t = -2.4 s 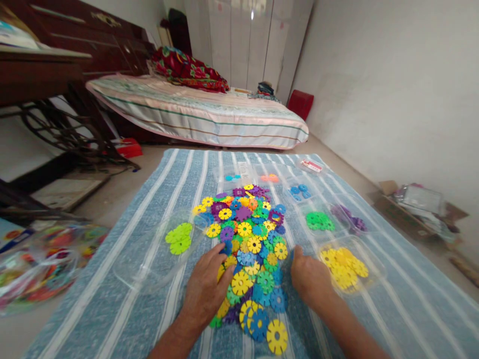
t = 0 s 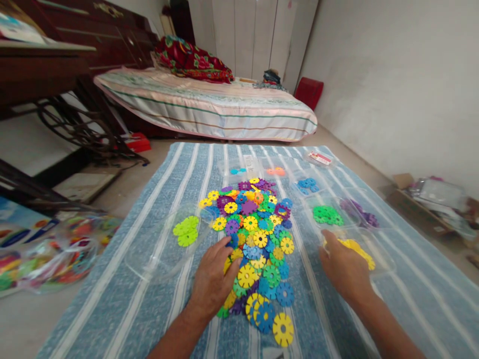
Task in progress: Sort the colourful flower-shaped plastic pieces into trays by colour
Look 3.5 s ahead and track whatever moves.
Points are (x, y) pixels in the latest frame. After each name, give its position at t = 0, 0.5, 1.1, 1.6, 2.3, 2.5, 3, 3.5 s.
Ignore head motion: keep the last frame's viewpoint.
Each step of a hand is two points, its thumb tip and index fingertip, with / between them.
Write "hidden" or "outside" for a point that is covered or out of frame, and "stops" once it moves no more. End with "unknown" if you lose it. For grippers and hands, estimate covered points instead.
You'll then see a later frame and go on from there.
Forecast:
yellow flower piece: (287, 245) (286, 243) (307, 243) hidden hidden hidden hidden hidden
blue flower piece: hidden hidden (284, 269) (284, 269) (288, 224) (319, 186) hidden hidden
yellow flower piece: (283, 329) (283, 329) (283, 329) (283, 329) (283, 329) (283, 329) (284, 327) (307, 203)
right hand: (325, 247)/(326, 234) (291, 253)/(286, 246) (319, 249)/(315, 258) (297, 260)/(296, 265) (293, 222)/(293, 226) (311, 194)/(313, 190) (288, 335)/(283, 324) (314, 214)/(313, 216)

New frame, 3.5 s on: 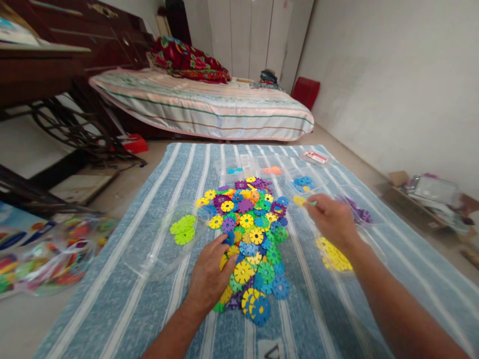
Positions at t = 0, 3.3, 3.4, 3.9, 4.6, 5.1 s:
blue flower piece: (260, 310) (260, 310) (260, 310) (263, 309) (267, 300) (306, 184)

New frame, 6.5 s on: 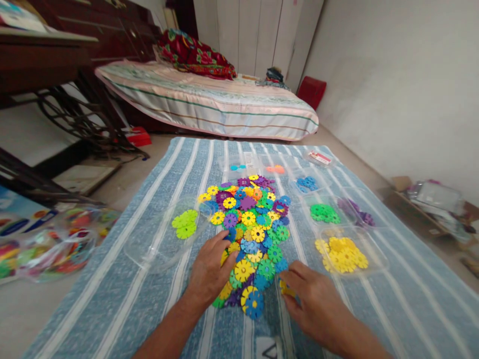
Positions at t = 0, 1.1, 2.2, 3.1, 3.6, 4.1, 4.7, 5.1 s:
yellow flower piece: (248, 298) (248, 298) (248, 298) (251, 306) (342, 252) hidden hidden hidden
yellow flower piece: (243, 270) (243, 270) (243, 270) (243, 270) (243, 270) (243, 270) (241, 272) (267, 262)
right hand: (292, 291)/(282, 286) (258, 321)/(256, 306) (267, 271)/(266, 273) (257, 311)/(256, 315) (338, 256)/(332, 250) (322, 267)/(320, 259) (244, 278)/(242, 270) (273, 258)/(270, 262)

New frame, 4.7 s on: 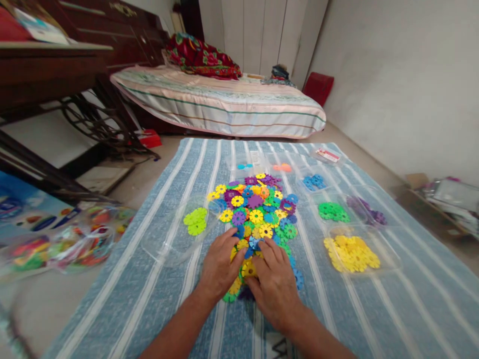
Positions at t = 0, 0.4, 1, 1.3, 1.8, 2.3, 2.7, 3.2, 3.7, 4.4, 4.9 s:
yellow flower piece: (250, 267) (275, 258) hidden hidden hidden hidden hidden hidden hidden hidden hidden
bunch of purple flower pieces: (246, 293) (246, 293) (246, 293) (246, 293) (246, 293) (246, 293) (256, 296) (358, 206) (370, 210) stops
green flower piece: hidden hidden hidden hidden (284, 248) (284, 248) (284, 248) (284, 248) (284, 248) (330, 209) hidden
right hand: (253, 273)/(250, 265) (281, 255)/(278, 258) (316, 259)/(310, 252) (281, 288)/(277, 272) (293, 276)/(290, 282) (325, 234)/(324, 229) (266, 301)/(266, 295) (360, 216)/(362, 220) (326, 232)/(324, 232) (319, 227)/(316, 225) (282, 254)/(282, 250)

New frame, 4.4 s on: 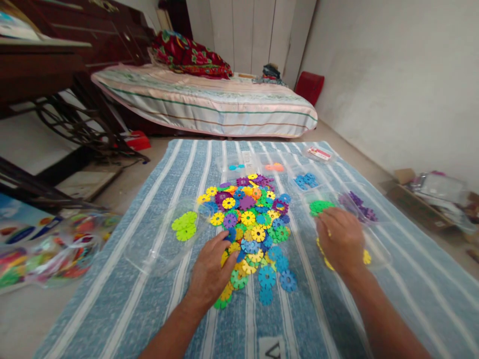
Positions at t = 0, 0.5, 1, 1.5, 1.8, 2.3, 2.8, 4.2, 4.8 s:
turquoise flower piece: hidden hidden hidden (282, 265) (281, 262) (277, 260) (237, 160) hidden hidden
right hand: (310, 228)/(308, 226) (274, 258)/(275, 253) (279, 253)/(278, 259) (290, 262)/(293, 269) (288, 268)/(290, 270) (283, 262)/(289, 267) (240, 156)/(246, 161) (296, 269)/(299, 276) (292, 234)/(290, 238)

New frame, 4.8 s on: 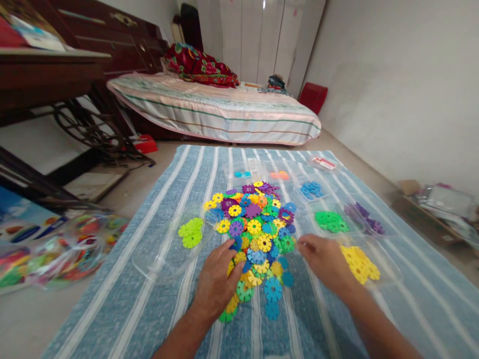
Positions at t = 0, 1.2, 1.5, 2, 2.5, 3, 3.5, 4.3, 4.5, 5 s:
turquoise flower piece: (287, 278) (285, 262) (283, 263) hidden hidden hidden hidden hidden hidden hidden
turquoise flower piece: (272, 310) (272, 310) (272, 310) (272, 310) (272, 310) (272, 310) (276, 312) (277, 301) (277, 307) (266, 248)
right hand: (300, 245)/(298, 249) (290, 268)/(286, 265) (291, 269)/(287, 269) (271, 210)/(278, 216) (258, 207)/(259, 211) (274, 300)/(272, 281) (281, 314)/(278, 284) (280, 309)/(276, 287) (284, 307)/(277, 295) (265, 244)/(266, 246)

